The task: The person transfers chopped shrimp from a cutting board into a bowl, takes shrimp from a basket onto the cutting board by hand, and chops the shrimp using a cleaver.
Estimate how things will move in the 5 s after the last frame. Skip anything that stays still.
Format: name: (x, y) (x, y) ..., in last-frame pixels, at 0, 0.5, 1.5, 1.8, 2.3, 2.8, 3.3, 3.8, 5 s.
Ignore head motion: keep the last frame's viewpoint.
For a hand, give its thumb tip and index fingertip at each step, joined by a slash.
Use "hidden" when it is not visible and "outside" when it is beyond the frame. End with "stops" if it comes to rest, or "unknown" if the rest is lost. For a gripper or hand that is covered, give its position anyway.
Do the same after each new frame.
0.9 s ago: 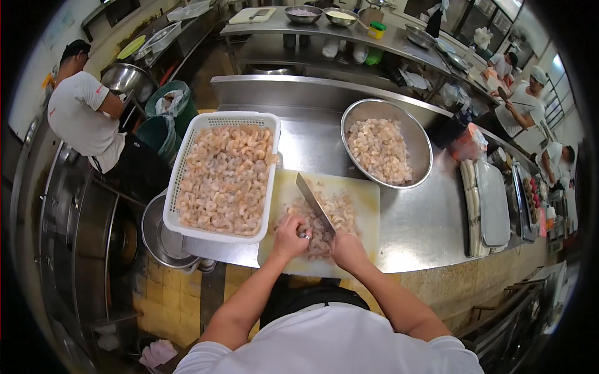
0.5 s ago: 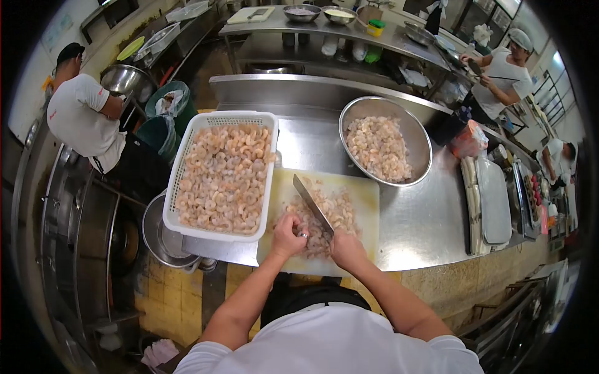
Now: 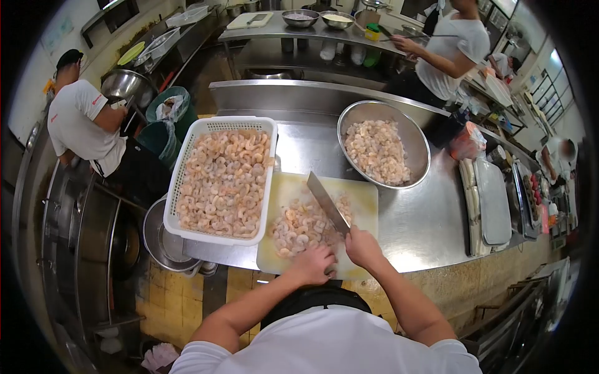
steel cleaver: (328, 203) (345, 195) (331, 208) (330, 205) (325, 216) (328, 219) (326, 212) stops
left hand: (333, 271)/(332, 263) (328, 248)/(328, 245) (304, 213)/(303, 207) (299, 220)/(298, 215) (299, 227)/(299, 221) (297, 237)/(297, 230) (297, 241)/(295, 233) (301, 244)/(298, 234) (309, 242)/(306, 240)
right hand: (348, 236)/(353, 236) (360, 234)/(365, 235) (349, 242)/(354, 243) (351, 243)/(357, 244) (349, 247)/(353, 247) (345, 256)/(350, 256) (341, 249)/(346, 249) stops

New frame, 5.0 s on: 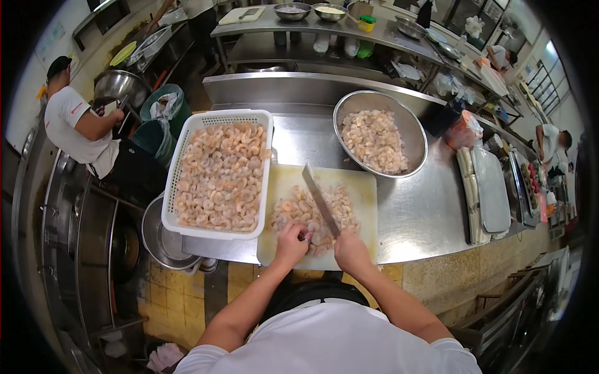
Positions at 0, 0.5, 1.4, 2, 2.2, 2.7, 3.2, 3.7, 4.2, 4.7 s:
steel cleaver: (321, 201) (323, 205) (349, 201) (326, 202) (327, 196) (312, 201) (314, 206) (325, 193) (331, 194) (314, 203)
left hand: (309, 234)/(305, 232) (320, 255)/(317, 248) (327, 244)/(326, 237) (306, 229)/(301, 220) (294, 219)/(286, 208) (295, 229)/(290, 218) (305, 249)/(286, 224) (310, 240)/(289, 218) (311, 237)/(293, 213) (302, 232)/(286, 213)
right hand: (339, 238)/(343, 240) (341, 242)/(346, 241) (368, 232)/(373, 233) (346, 236)/(349, 237) (348, 233)/(352, 235) (330, 242)/(336, 242) (329, 246)/(337, 246) (341, 239)/(346, 244) (344, 242)/(351, 249) (325, 241)/(334, 245)

